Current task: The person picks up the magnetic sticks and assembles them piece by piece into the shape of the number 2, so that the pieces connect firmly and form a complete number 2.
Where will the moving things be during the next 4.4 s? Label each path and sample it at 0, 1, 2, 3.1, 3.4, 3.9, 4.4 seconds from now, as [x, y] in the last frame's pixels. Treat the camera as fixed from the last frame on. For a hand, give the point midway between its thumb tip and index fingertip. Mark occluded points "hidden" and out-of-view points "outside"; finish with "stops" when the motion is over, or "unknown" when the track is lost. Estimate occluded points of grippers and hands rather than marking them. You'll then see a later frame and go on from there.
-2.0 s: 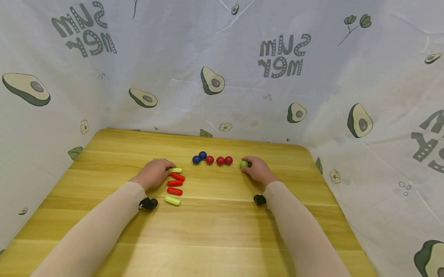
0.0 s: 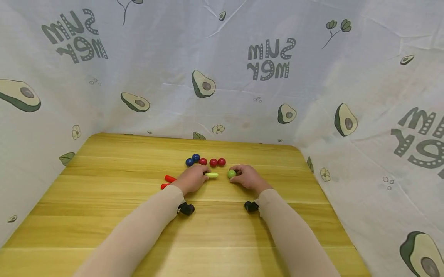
blue magnetic ball: [189, 162] [189, 162] [190, 162] [190, 162] [189, 163] [192, 169] [198, 173]
left hand: [218, 176] [226, 176] [198, 161] [198, 162] [197, 163] [201, 170] [206, 173]

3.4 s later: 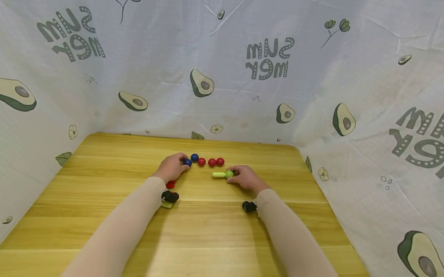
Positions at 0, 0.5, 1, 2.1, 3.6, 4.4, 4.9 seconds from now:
blue magnetic ball: [187, 162] [191, 169] [197, 172] [208, 175] [204, 174] stops
left hand: [196, 163] [199, 170] [205, 172] [216, 175] [212, 174] [181, 174] [176, 179]

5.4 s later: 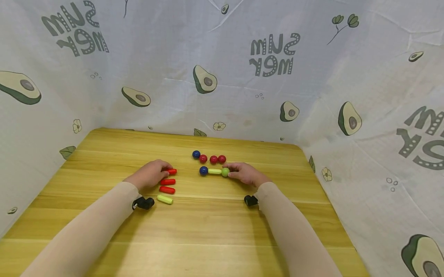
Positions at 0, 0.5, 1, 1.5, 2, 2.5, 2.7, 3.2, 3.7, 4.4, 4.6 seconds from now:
red magnetic stick: [171, 172] [182, 169] [201, 178] [217, 184] [223, 183] stops
left hand: [178, 173] [190, 171] [209, 182] [225, 187] [232, 186] stops

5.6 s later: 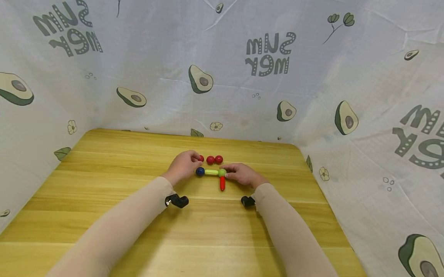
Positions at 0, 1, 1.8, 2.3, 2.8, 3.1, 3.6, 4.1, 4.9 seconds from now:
blue magnetic ball: hidden [193, 155] [191, 156] [188, 157] [185, 160] [183, 163] [193, 171] [202, 184] [215, 193]
left hand: [209, 162] [201, 155] [201, 155] [198, 157] [194, 159] [192, 162] [202, 172] [212, 185] [224, 195]

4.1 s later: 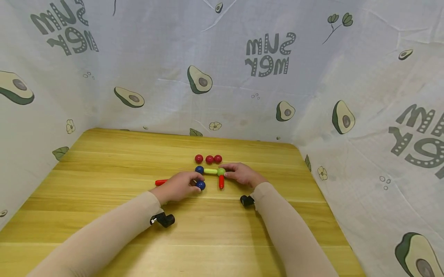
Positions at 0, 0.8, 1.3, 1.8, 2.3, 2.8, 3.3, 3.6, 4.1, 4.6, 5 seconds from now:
blue magnetic ball: [201, 185] [213, 195] [216, 194] [219, 194] [220, 192] stops
left hand: [211, 187] [222, 197] [226, 197] [229, 196] stops

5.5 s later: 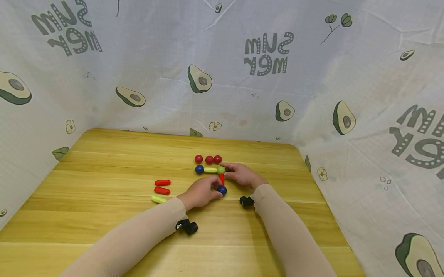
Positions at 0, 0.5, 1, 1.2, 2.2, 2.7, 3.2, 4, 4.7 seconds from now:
red magnetic stick: [162, 182] [162, 182] [162, 182] [162, 182] [162, 182] [162, 182] [163, 180] [185, 183] [210, 189]
left hand: [230, 193] [230, 192] [230, 191] [230, 191] [217, 187] [173, 175] [167, 180] [191, 185] [216, 191]
right hand: [229, 170] [230, 169] [230, 168] [232, 168] [230, 188] stops

